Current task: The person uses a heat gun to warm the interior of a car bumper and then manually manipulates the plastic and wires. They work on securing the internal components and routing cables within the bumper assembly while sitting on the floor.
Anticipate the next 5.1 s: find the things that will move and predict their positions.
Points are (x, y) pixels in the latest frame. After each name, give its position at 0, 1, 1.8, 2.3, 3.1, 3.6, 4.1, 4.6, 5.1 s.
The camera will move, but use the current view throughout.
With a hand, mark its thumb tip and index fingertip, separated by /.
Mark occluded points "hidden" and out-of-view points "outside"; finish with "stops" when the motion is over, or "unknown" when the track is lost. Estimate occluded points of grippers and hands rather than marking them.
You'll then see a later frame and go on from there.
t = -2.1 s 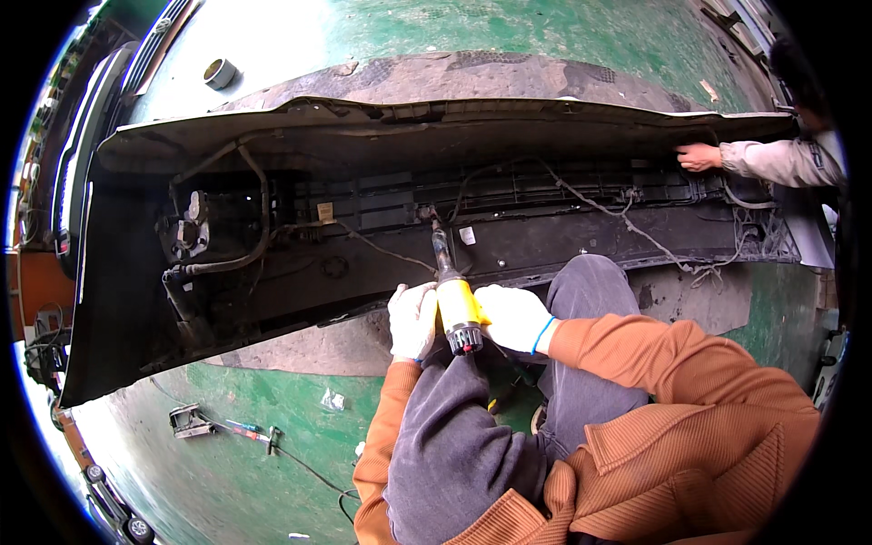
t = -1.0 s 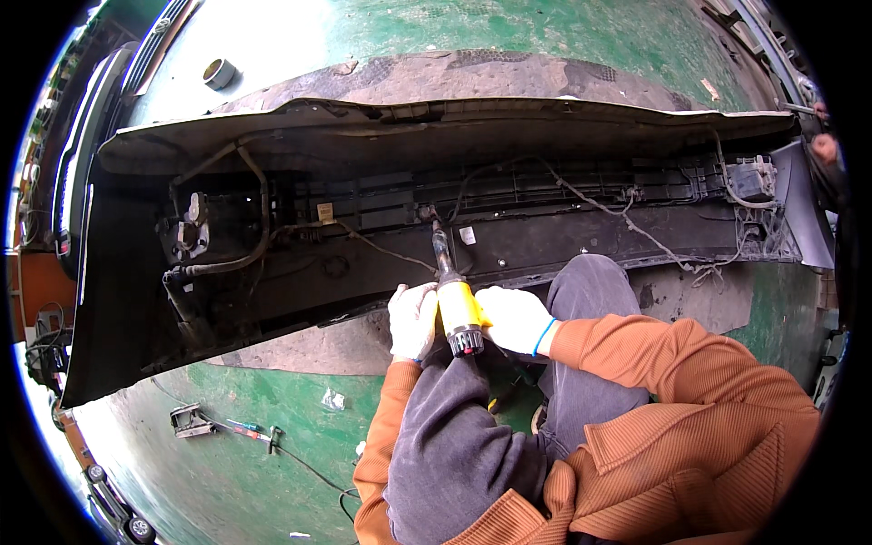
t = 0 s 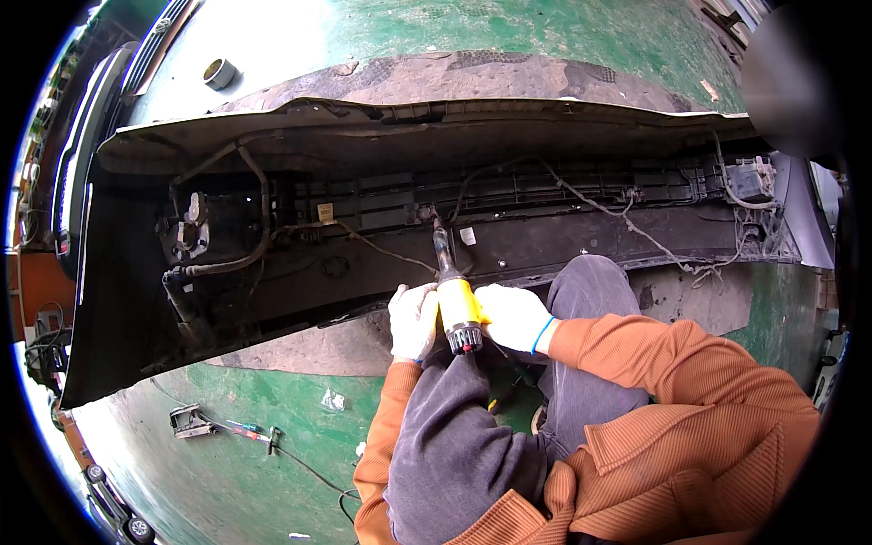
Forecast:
yellow heat gun: (456, 301) (456, 303) (455, 305) (457, 300) (455, 306) (454, 309) (354, 391) (260, 535) outside
right hand: (482, 320)/(482, 306) (481, 322)/(482, 308) (480, 325)/(482, 308) (482, 322)/(481, 303) (480, 326)/(480, 311) (478, 327)/(479, 310) (391, 383)/(378, 362) (400, 402)/(377, 360) (485, 323)/(480, 308)

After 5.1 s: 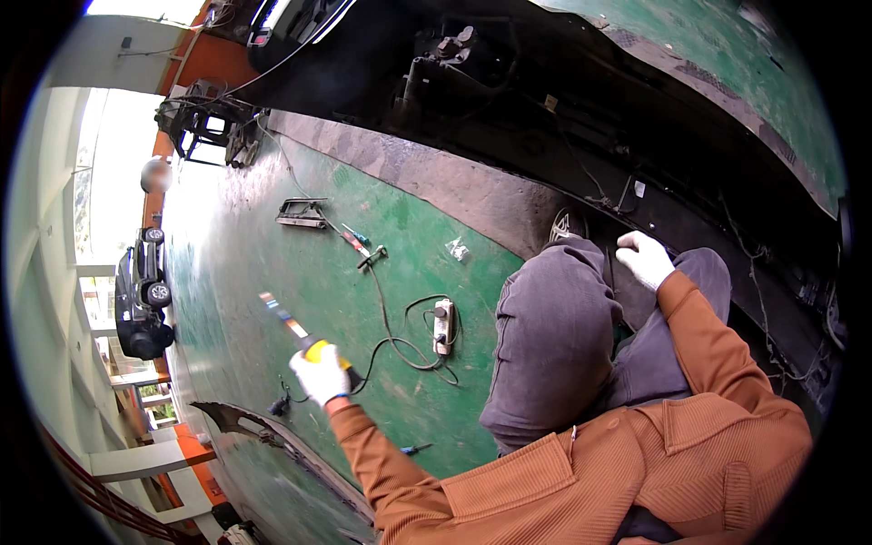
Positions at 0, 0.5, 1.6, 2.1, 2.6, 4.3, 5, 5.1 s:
yellow heat gun: (320, 354) (446, 277) (428, 254) hidden hidden hidden hidden hidden
gray wiring harness: (723, 204) (723, 204) (723, 204) (723, 204) (723, 204) (711, 190) (711, 201) (713, 201)
left hand: (330, 346)/(307, 350) (461, 278)/(437, 281) (485, 277)/(463, 269) (518, 237)/(498, 223) (498, 235)/(479, 222) (620, 184)/(608, 181) (592, 174)/(588, 168) (592, 173)/(587, 166)
right hand: (620, 251)/(622, 241) (637, 261)/(638, 252) (694, 250)/(699, 238) (711, 302)/(724, 292) (705, 288)/(716, 284) (683, 369)/(689, 367) (687, 354)/(689, 353) (691, 344)/(693, 343)

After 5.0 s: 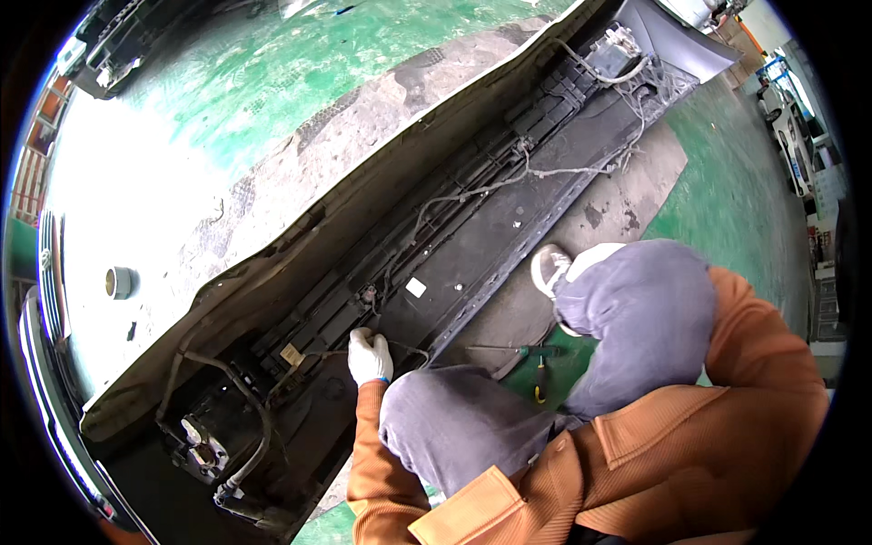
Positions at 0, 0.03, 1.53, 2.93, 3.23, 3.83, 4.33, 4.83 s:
gray wiring harness: (455, 199) (456, 197) (465, 217) (467, 234) (462, 233) (459, 220) stops
left hand: (381, 334)/(371, 332) (381, 334)/(369, 333) (436, 258)/(425, 250) (440, 258)/(432, 259) (431, 271)/(418, 262) (371, 300)/(357, 297) (384, 311)/(371, 306) (371, 321)/(359, 317)
right hand: (593, 278)/(590, 273) (585, 273)/(582, 267) (486, 205)/(483, 203) (490, 208)/(491, 208) (486, 205)/(487, 205) (486, 204)/(485, 198) stops

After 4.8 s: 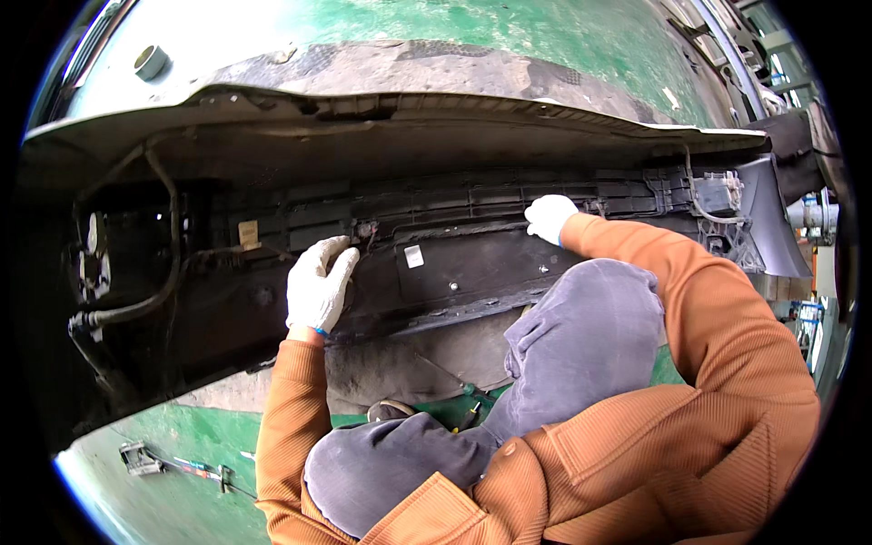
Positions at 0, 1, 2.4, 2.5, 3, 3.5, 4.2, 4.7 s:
gray wiring harness: (493, 225) (439, 236) (432, 232) stops
left hand: (352, 254)/(342, 242) (359, 293)/(348, 284) (343, 277)/(334, 268) (334, 266)/(329, 261) (335, 258)/(329, 252) (334, 251)/(324, 252) stops
right hand: (533, 230)/(536, 225) (458, 231)/(461, 231) (452, 229)/(452, 227) (453, 229)/(453, 226) (452, 233)/(453, 229) (451, 235)/(453, 233) stops

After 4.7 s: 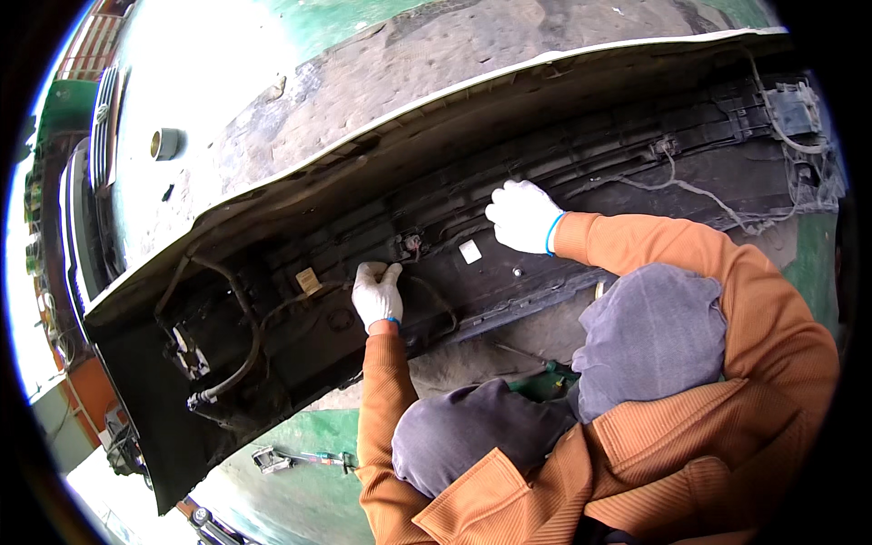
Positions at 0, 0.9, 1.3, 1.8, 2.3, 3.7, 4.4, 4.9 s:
gray wiring harness: (482, 223) (585, 187) (583, 189) (577, 191) (591, 189) stops
left hand: (396, 265)/(384, 270) (376, 280)/(366, 284) (366, 276)/(357, 281) (359, 283)/(350, 282) (367, 279)/(359, 281) (374, 282)/(365, 287) (376, 288)/(364, 294) (370, 288)/(360, 292)
right hand: (501, 223)/(503, 219) (656, 173)/(658, 166) (676, 173)/(677, 174) (692, 213)/(692, 214) (675, 170)/(673, 167) (668, 165)/(673, 169) (668, 164)/(677, 165) (662, 163)/(669, 164)

